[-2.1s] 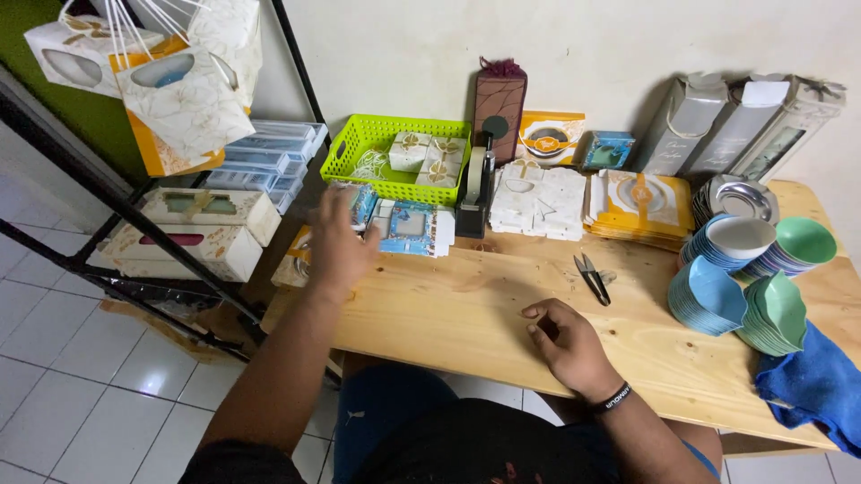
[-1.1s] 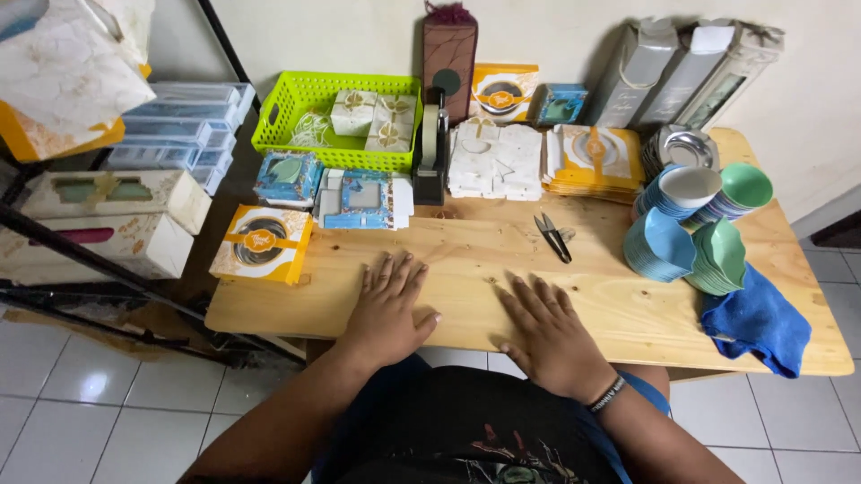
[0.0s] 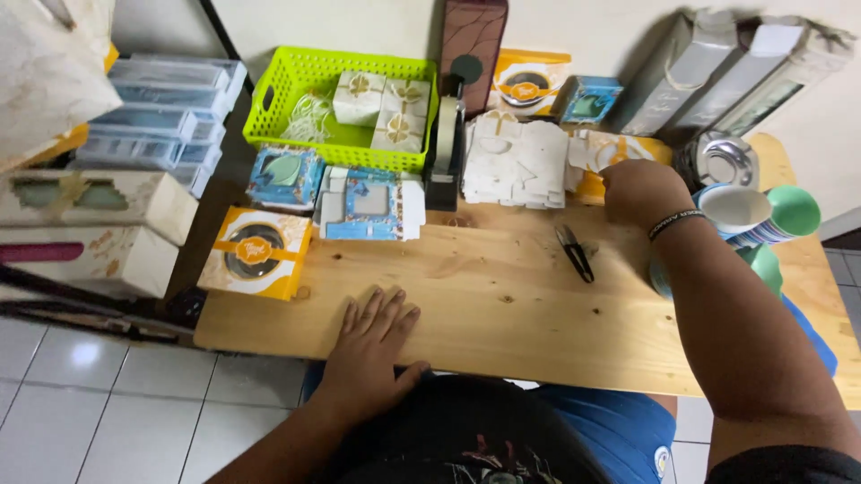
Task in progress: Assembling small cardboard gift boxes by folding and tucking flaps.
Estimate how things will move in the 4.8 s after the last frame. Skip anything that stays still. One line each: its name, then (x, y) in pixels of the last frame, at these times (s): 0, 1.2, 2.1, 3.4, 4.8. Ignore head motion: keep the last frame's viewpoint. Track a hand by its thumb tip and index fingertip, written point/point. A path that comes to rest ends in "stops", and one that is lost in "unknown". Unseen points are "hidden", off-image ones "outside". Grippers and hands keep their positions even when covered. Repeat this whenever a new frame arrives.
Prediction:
orange and white gift box: (612, 156) (558, 357) (531, 190) (539, 214) (557, 228)
left hand: (427, 364)/(416, 310) (560, 373)/(551, 316) (492, 217)/(481, 177) (500, 214)/(490, 185) (508, 218)/(492, 158)
right hand: (622, 200)/(612, 194) (546, 409)/(539, 284) (544, 222)/(558, 166) (555, 228)/(573, 184) (571, 208)/(577, 211)

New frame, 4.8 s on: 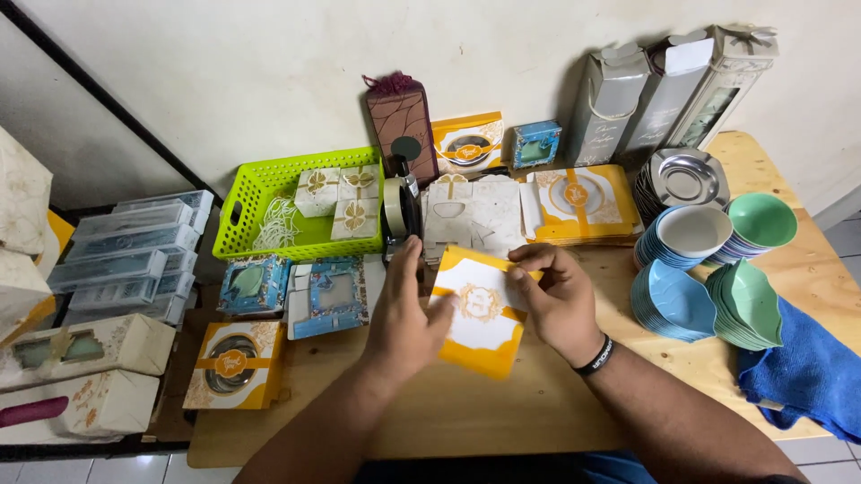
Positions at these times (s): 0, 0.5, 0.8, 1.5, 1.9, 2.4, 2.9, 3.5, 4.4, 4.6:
orange and white gift box: (479, 309) (479, 314) (487, 321) (480, 323) (459, 299) (460, 300) (456, 304) (457, 303) (476, 333) (483, 328)
left hand: (448, 296)/(418, 243) (486, 356)/(466, 277) (488, 367)/(486, 289) (485, 364)/(481, 295) (475, 342)/(444, 257) (476, 345)/(455, 272) (473, 345)/(450, 286) (480, 342)/(448, 293) (436, 281)/(441, 280) (440, 284)/(443, 276)
right hand: (517, 269)/(524, 270) (491, 299)/(504, 302) (484, 302)/(489, 286) (483, 303)/(479, 287) (501, 306)/(475, 274) (494, 307)/(479, 281) (486, 310)/(483, 293) (484, 308)/(479, 288) (509, 274)/(495, 270) (516, 268)/(499, 263)

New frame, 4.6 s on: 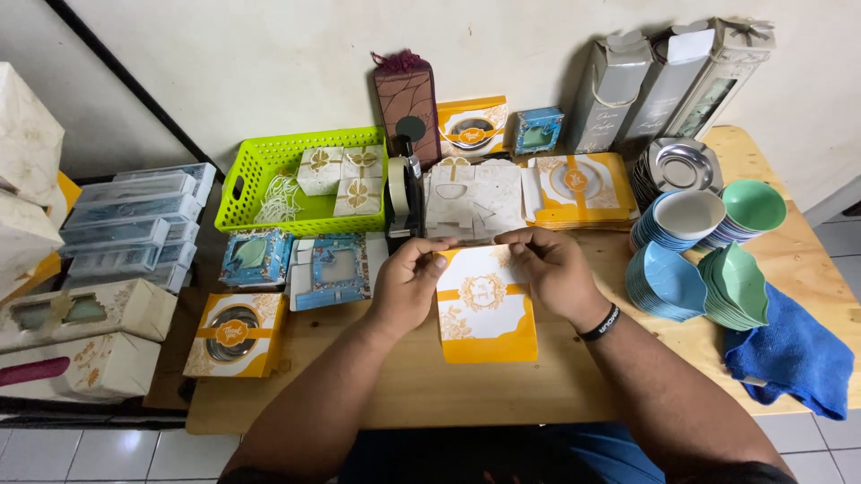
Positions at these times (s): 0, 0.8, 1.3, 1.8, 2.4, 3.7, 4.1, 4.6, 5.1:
orange and white gift box: (484, 301) (489, 340) (486, 341) (486, 338) (481, 332) (481, 332) (481, 332) (481, 332) (479, 352)
shiny steel ashtray: (683, 167) (683, 167) (683, 167) (683, 167) (683, 167) hidden (646, 191) (556, 369) (559, 402)
left hand: (444, 257)/(448, 250) (446, 340)/(437, 299) (460, 356)/(437, 312) (486, 387)/(470, 331) (480, 385)/(470, 331) (471, 378)/(463, 330) (468, 374)/(458, 329) (467, 406)/(464, 368) (478, 415)/(474, 367)
right hand: (519, 245)/(502, 240) (563, 331)/(550, 289) (518, 363)/(524, 306) (543, 332)/(541, 294) (533, 329)/(538, 304) (658, 160)/(667, 152) (646, 204)/(639, 209) (576, 396)/(569, 387) (589, 423)/(586, 413)

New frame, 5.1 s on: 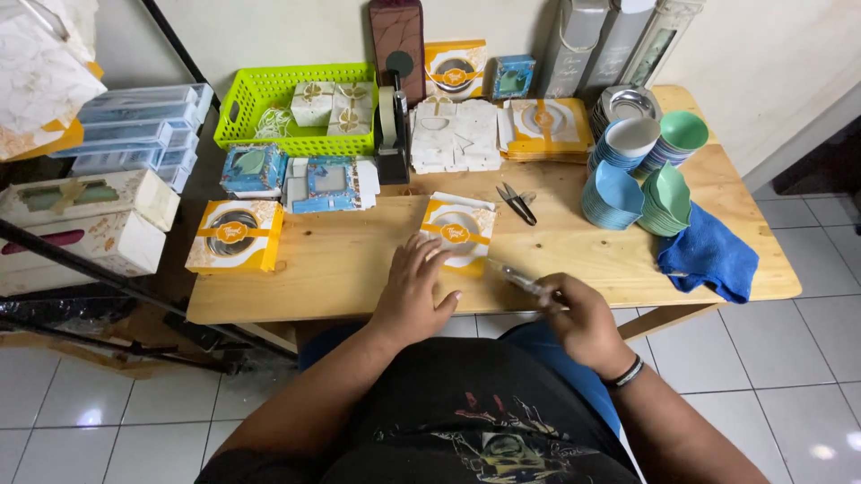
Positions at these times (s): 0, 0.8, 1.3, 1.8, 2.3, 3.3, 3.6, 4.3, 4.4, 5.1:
orange and white gift box: (456, 234) (462, 221) (462, 221) (462, 221) (462, 221) (462, 221) (462, 221) (462, 221) (462, 221) (501, 227)
shiny steel ashtray: (522, 281) (412, 220) (402, 223) (433, 235) (441, 241) (423, 179) (448, 192) (485, 236) (502, 236) (555, 226)
black thread snips: (517, 204) (508, 206) (515, 215) (463, 254) (483, 247) (528, 167) (512, 198) (526, 208) stops
left hand: (454, 293)/(451, 251) (410, 236)/(403, 228) (383, 227)/(387, 218) (411, 243)/(417, 227) (408, 230)/(428, 244) (394, 183)/(410, 156) (425, 204)/(442, 193) (497, 265)/(506, 256) (501, 269)/(499, 227) (507, 269)/(481, 206)
right hand: (546, 304)/(544, 295) (523, 218)/(529, 209) (537, 224)/(539, 223) (483, 257)/(463, 243) (490, 249)/(479, 240) (541, 170)/(527, 171) (521, 209)/(519, 192) (510, 230)/(500, 229) (529, 227)/(523, 225) (596, 226)/(592, 227)

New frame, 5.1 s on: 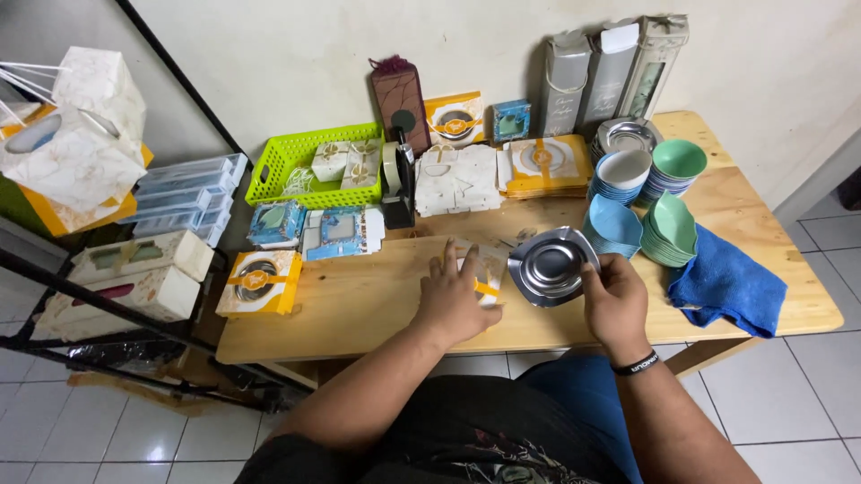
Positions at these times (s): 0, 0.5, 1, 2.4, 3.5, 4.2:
orange and white gift box: (480, 272) (463, 303) (440, 286) (443, 285) (442, 294) (439, 294)
shiny steel ashtray: (553, 265) (521, 257) (458, 301) (457, 293) (458, 300) (455, 302)
left hand: (499, 311)/(474, 249) (482, 350)/(481, 289) (481, 341)/(448, 271) (423, 276)/(411, 243) (434, 275)/(433, 270) (435, 278)/(430, 271)
right hand: (592, 264)/(588, 265) (556, 261)/(563, 263) (482, 282)/(497, 232) (491, 274)/(510, 242) (485, 270)/(482, 272) (477, 276)/(478, 275)

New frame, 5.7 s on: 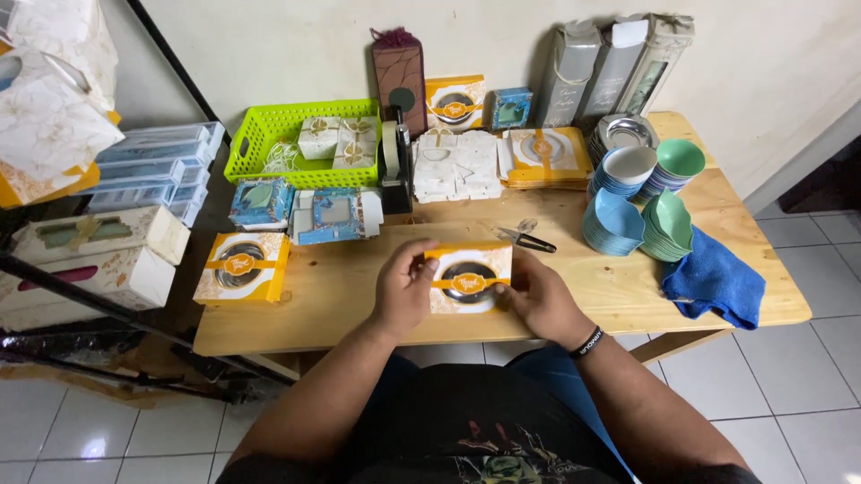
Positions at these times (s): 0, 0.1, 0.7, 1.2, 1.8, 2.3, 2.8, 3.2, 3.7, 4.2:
orange and white gift box: (470, 280) (467, 281) (384, 267) (237, 261) (254, 269) (245, 275) (444, 284) stops
shiny steel ashtray: (468, 281) (465, 282) (376, 269) (235, 258) (252, 266) hidden hidden hidden hidden (445, 278)
left hand: (433, 262)/(434, 240) (430, 264)/(407, 221) (407, 320)/(357, 266) (295, 295)/(218, 270) (255, 309)/(247, 288) (220, 286)/(211, 267) (423, 274)/(426, 262) (426, 278)/(432, 267) (423, 279)/(432, 269) (376, 280)/(394, 267)
right hand: (490, 285)/(496, 260) (492, 287)/(497, 267) (449, 295)/(445, 265) (445, 294)/(448, 285) (442, 299)/(450, 294) (443, 295)/(451, 291) (473, 268)/(458, 255) (476, 271)/(474, 264) (477, 280)/(465, 258) (480, 311)/(485, 308)

